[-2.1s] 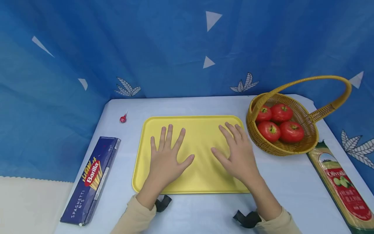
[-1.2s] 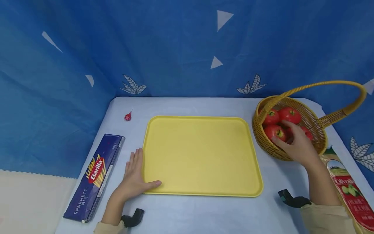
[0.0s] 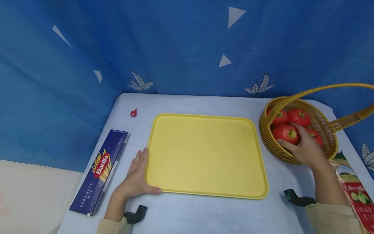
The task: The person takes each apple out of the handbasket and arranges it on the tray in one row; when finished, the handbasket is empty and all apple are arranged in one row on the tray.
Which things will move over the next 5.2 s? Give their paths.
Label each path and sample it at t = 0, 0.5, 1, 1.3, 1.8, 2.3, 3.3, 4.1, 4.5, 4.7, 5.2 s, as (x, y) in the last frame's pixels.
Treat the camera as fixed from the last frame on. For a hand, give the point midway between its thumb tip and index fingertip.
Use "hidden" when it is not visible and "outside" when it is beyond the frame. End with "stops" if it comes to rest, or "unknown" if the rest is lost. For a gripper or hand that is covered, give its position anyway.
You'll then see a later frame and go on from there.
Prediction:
red apple: (286, 135) (288, 137) (215, 130) (181, 131) (160, 131) stops
red apple: (314, 138) (314, 138) (314, 138) (314, 138) (314, 138) (314, 138) (314, 138) (305, 139) (304, 139) stops
right hand: (288, 131) (288, 132) (212, 129) (178, 130) (157, 131) (154, 133) (208, 133) (306, 133) (308, 134) (309, 135) (306, 137)

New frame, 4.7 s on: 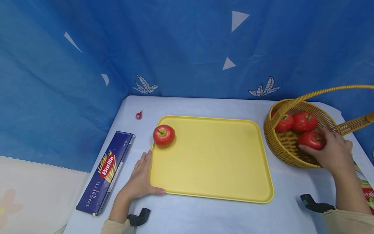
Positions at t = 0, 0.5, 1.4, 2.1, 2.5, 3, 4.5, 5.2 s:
red apple: (312, 141) (310, 140) (290, 138) (203, 135) (189, 135) stops
right hand: (317, 137) (313, 140) (288, 134) (199, 135) (185, 136) (183, 137) (284, 130) (287, 119)

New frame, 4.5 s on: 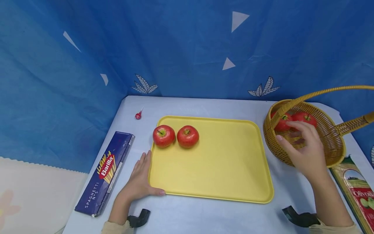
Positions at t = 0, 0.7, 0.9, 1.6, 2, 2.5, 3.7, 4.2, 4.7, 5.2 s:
red apple: (282, 122) (284, 121) (283, 121) (283, 122) (299, 127) (307, 137) (218, 139) stops
right hand: (283, 130) (286, 119) (284, 118) (282, 120) (299, 124) (302, 133) (214, 138) (213, 141) (211, 139) (229, 138)

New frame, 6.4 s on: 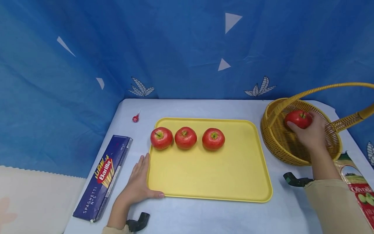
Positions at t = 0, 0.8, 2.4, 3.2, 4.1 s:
red apple: (299, 120) (298, 121) (304, 128) (269, 138) (241, 138)
right hand: (304, 116) (303, 119) (306, 124) (266, 135) (238, 136)

